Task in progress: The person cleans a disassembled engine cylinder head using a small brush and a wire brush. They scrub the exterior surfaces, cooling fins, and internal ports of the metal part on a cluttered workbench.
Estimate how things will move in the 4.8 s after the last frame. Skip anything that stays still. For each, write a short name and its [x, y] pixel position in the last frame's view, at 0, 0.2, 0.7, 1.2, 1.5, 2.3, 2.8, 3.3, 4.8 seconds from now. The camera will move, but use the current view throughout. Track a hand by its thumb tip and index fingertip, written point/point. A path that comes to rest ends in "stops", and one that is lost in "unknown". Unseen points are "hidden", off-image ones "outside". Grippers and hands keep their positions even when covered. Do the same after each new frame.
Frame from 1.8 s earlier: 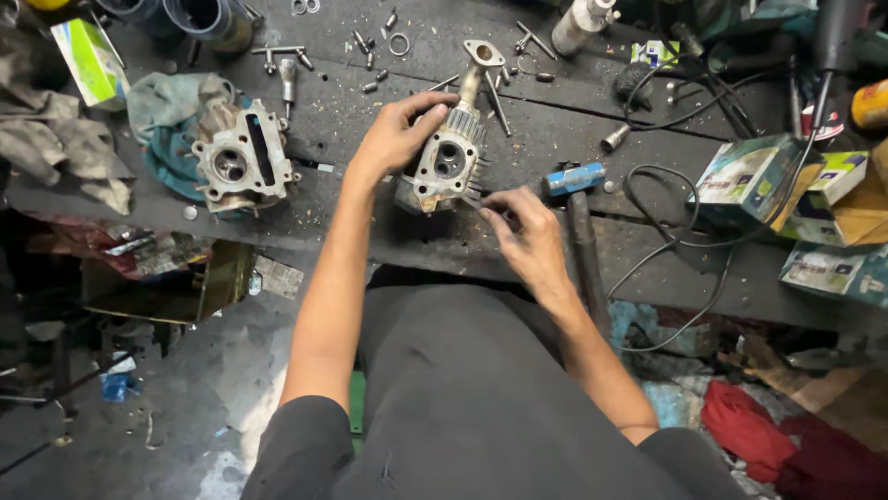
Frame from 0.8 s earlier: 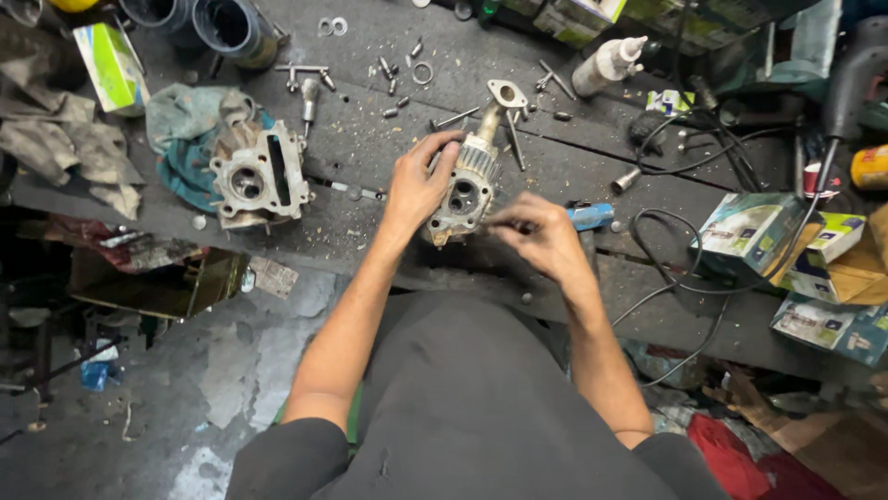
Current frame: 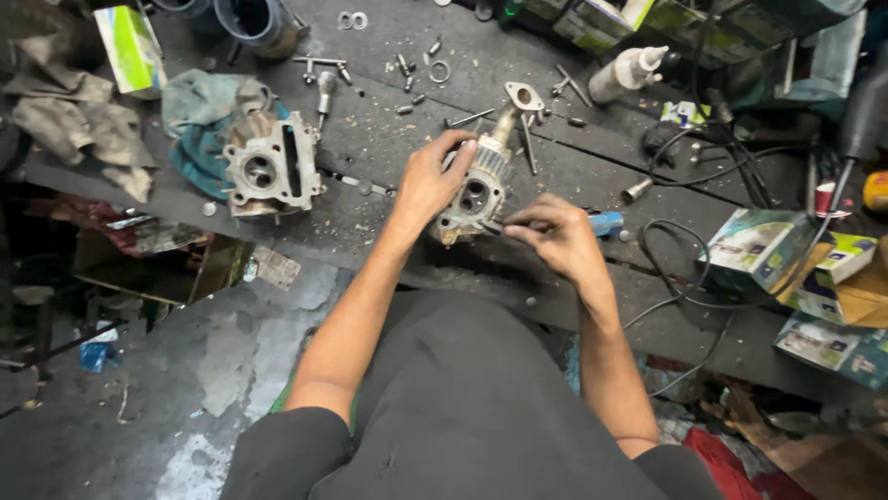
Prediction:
small thin metal cleaning tool: [497, 226] [501, 224] [491, 233] [486, 221] [497, 198] [503, 199] [502, 180] [511, 173] [509, 233]
right hand: [505, 234]/[507, 220] [512, 225]/[513, 212] [495, 240]/[493, 227] [495, 229]/[497, 214] [512, 204]/[515, 191] [516, 207]/[509, 185] [508, 185]/[505, 168] [520, 182]/[516, 165] [513, 244]/[512, 231]

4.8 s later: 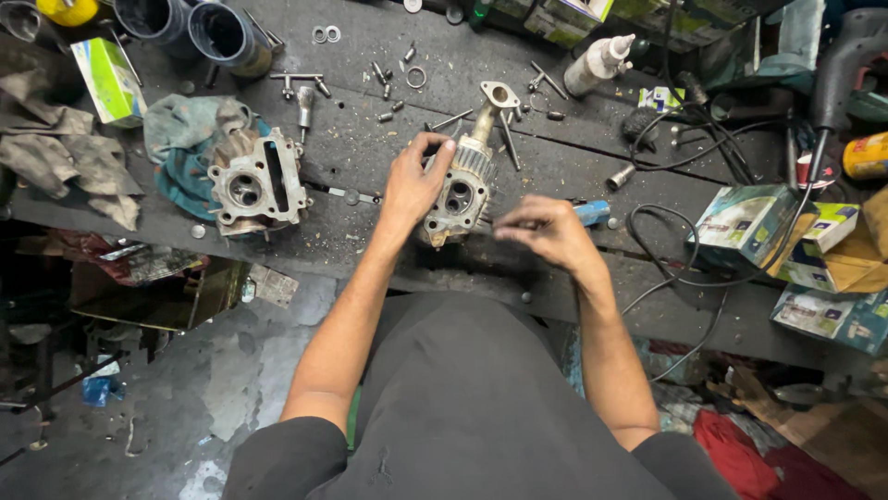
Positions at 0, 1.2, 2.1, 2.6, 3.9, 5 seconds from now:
small thin metal cleaning tool: [493, 226] [492, 225] [491, 220] [499, 196] [488, 223] [497, 210]
right hand: [498, 237]/[495, 224] [499, 228]/[505, 217] [503, 219]/[508, 209] [513, 204]/[520, 195] [497, 230]/[501, 216] [507, 216]/[515, 205]

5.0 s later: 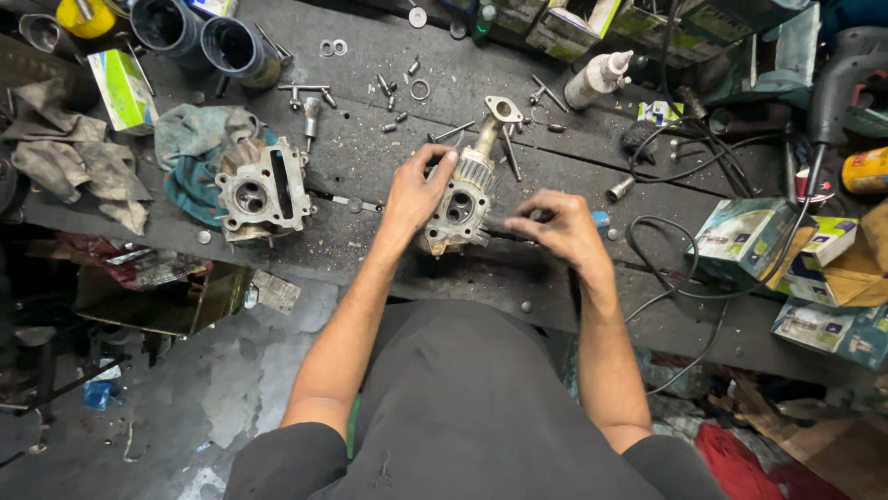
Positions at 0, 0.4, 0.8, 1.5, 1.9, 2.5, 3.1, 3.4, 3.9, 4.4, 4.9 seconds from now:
cylinder head with intake pipe: [462, 200] [463, 201] [462, 200] [465, 202] [463, 200] [464, 202] [464, 200] [463, 203] [448, 227] [456, 224] [456, 223]
small thin metal cleaning tool: [498, 219] [498, 209] [499, 223] [492, 232] [499, 213] [492, 236] [487, 235] [504, 202] [505, 237] [500, 239] [506, 255]
left hand: [452, 157]/[449, 151] [453, 157]/[449, 152] [453, 157]/[450, 152] [454, 158]/[453, 151] [453, 156]/[452, 151] [454, 158]/[453, 152] [453, 157]/[452, 152] [460, 168]/[454, 154] [433, 234]/[421, 208] [455, 214]/[477, 191] [453, 214]/[473, 195]
right hand: [509, 225]/[516, 214] [513, 214]/[524, 205] [508, 226]/[519, 218] [501, 237]/[508, 228] [510, 216]/[524, 209] [499, 241]/[507, 233] [497, 242]/[508, 231] [514, 210]/[524, 205] [510, 240]/[519, 230] [512, 245]/[516, 233] [512, 262]/[512, 248]

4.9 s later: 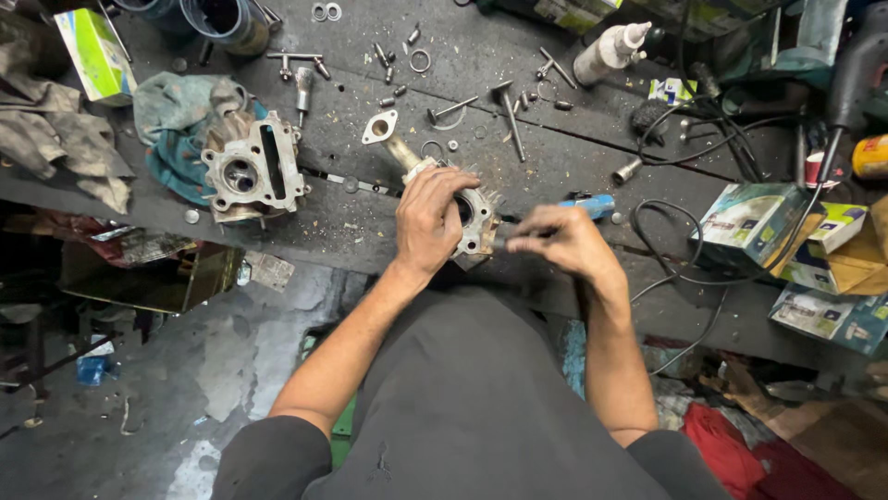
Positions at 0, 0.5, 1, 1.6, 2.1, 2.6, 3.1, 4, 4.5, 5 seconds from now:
small thin metal cleaning tool: [502, 243] [502, 241] [498, 225] [519, 211] [500, 242] [501, 245] [490, 252] [497, 245] [509, 220] [500, 247]
left hand: [448, 202]/[469, 183] [450, 205]/[468, 195] [446, 206]/[466, 198] [447, 209]/[467, 198] [448, 208]/[467, 199] [447, 209]/[468, 198] [446, 208]/[469, 199] [441, 205]/[463, 189] [441, 205]/[460, 196] [441, 211]/[462, 199]
right hand: [509, 250]/[508, 236] [510, 249]/[508, 237] [514, 231]/[517, 219] [531, 218]/[533, 207] [508, 244]/[509, 233] [509, 251]/[513, 239] [504, 260]/[509, 248] [506, 253]/[510, 237] [517, 234]/[527, 222] [508, 253]/[515, 240]

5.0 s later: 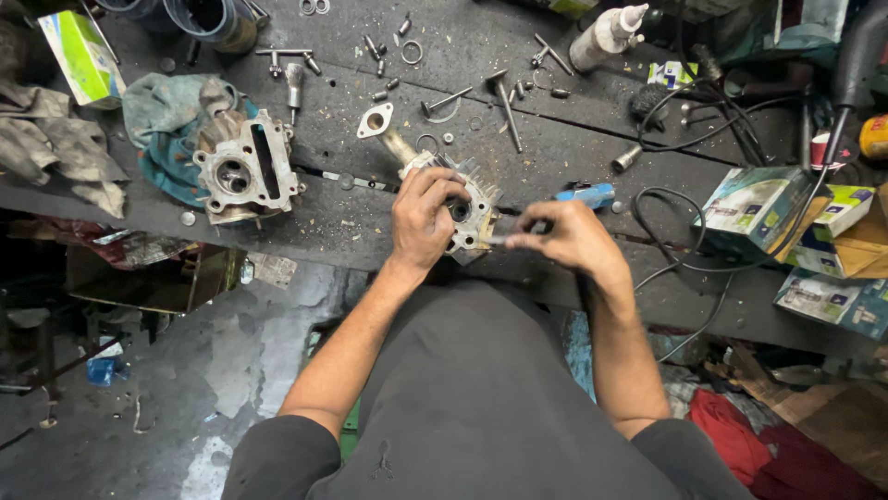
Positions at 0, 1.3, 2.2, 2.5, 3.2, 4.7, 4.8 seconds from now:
small thin metal cleaning tool: [499, 240] [498, 225] [501, 219] [486, 231] [490, 243] [518, 221] [514, 235]
left hand: [438, 205]/[459, 193] [437, 208]/[457, 198] [436, 207]/[456, 197] [435, 207]/[454, 195] [434, 205]/[453, 195] [452, 159]/[440, 154] [452, 157]/[442, 152]
right hand: [507, 247]/[514, 233] [510, 230]/[515, 217] [511, 221]/[522, 211] [497, 236]/[503, 225] [498, 250]/[510, 242] [528, 231]/[531, 218] [521, 240]/[526, 227]

